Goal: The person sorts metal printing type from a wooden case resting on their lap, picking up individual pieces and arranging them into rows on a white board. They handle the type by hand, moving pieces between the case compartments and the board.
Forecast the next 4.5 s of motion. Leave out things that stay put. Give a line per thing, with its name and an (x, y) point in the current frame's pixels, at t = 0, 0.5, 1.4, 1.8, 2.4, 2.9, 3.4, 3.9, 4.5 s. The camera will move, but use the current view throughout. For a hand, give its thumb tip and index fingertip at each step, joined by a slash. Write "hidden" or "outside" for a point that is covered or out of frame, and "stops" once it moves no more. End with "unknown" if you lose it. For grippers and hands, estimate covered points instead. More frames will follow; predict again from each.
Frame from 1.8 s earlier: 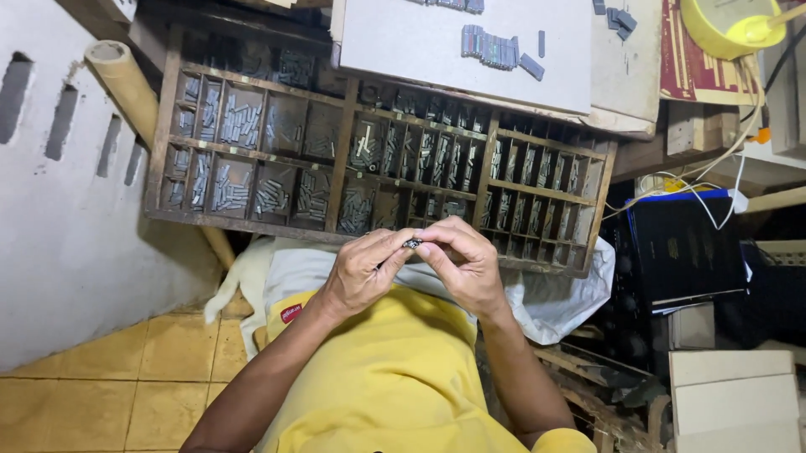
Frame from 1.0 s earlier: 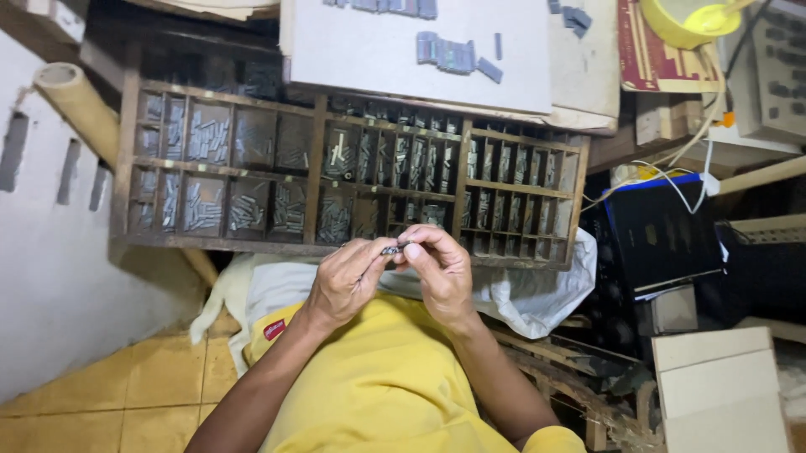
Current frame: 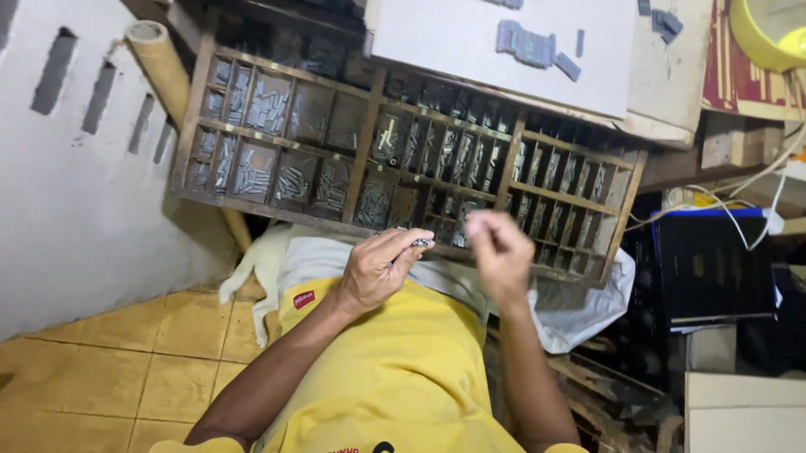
small bunch of metal type: (421, 243) (423, 247) (431, 240) (390, 224) (409, 240) (421, 241) (393, 236) (378, 215) (397, 236)
left hand: (421, 248)/(432, 235) (421, 248)/(436, 236) (430, 246)/(442, 237) (395, 228)/(402, 217) (410, 243)/(420, 230) (415, 245)/(429, 235) (398, 236)/(408, 227) (380, 217)/(388, 202) (397, 239)/(407, 221)
right hand: (467, 221)/(465, 218) (428, 248)/(431, 239) (477, 231)/(478, 217) (486, 237)/(483, 229) (422, 248)/(418, 235) (444, 237)/(443, 236) (364, 168)/(361, 163) (399, 195)/(396, 184) (401, 242)/(403, 230)

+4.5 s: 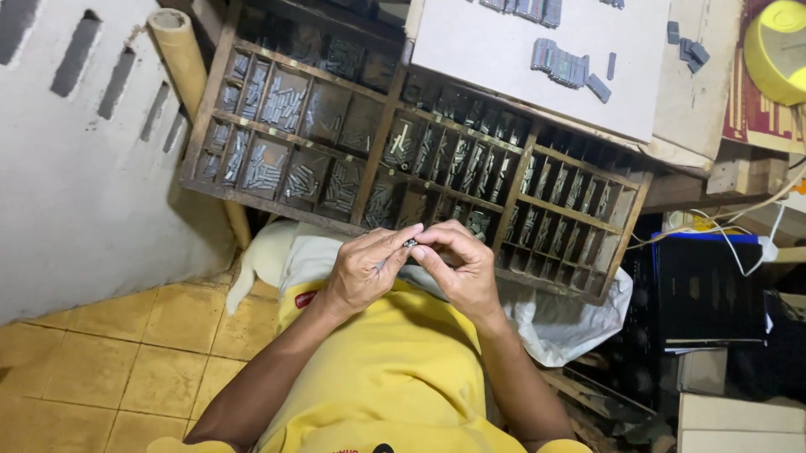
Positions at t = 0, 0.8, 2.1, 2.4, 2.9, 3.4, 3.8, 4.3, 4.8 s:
small bunch of metal type: (409, 243) (405, 242) (433, 257) (435, 253) (437, 263) (431, 260) (434, 265) stops
left hand: (409, 246)/(420, 228) (409, 244)/(419, 232) (435, 260)/(449, 246) (438, 256)/(450, 244) (436, 263)/(452, 250) (432, 261)/(449, 251) (434, 263)/(452, 249) stops
right hand: (412, 248)/(415, 236) (455, 250)/(453, 236) (620, 217)/(628, 213) (520, 225)/(522, 221) (444, 264)/(444, 259) (513, 231)/(515, 220) (437, 268)/(438, 258) (452, 261)/(453, 261) (446, 269)/(453, 263)

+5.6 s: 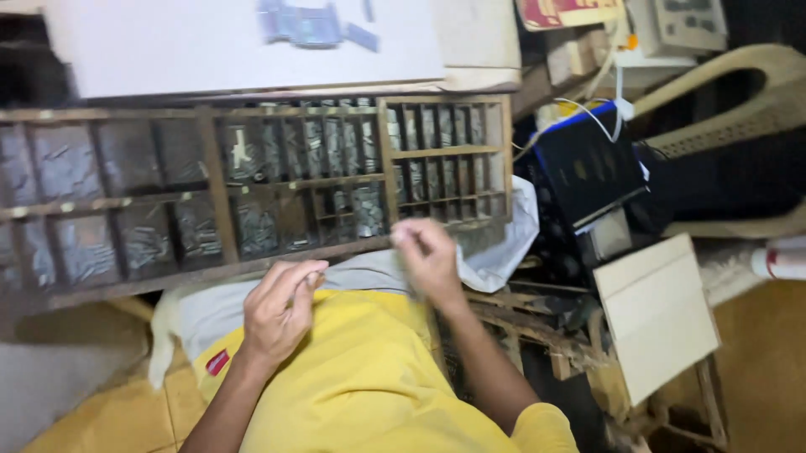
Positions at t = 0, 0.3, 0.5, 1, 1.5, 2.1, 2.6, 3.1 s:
small bunch of metal type: (312, 276) (317, 275) (317, 276) (321, 279) (316, 276) (315, 264) (325, 263) hidden
left hand: (309, 276)/(325, 265) (315, 270)/(332, 262) (312, 272)/(329, 263) (314, 276)/(328, 267) (327, 279)/(327, 261) (323, 260)/(331, 243) (325, 276)/(330, 248) (260, 301)/(275, 284)
right hand: (398, 233)/(397, 230) (476, 189)/(476, 181) (447, 191)/(447, 181) (331, 284)/(331, 273) (484, 105)/(480, 114) (383, 202)/(376, 196) (337, 254)/(332, 249) (403, 93)/(404, 84)

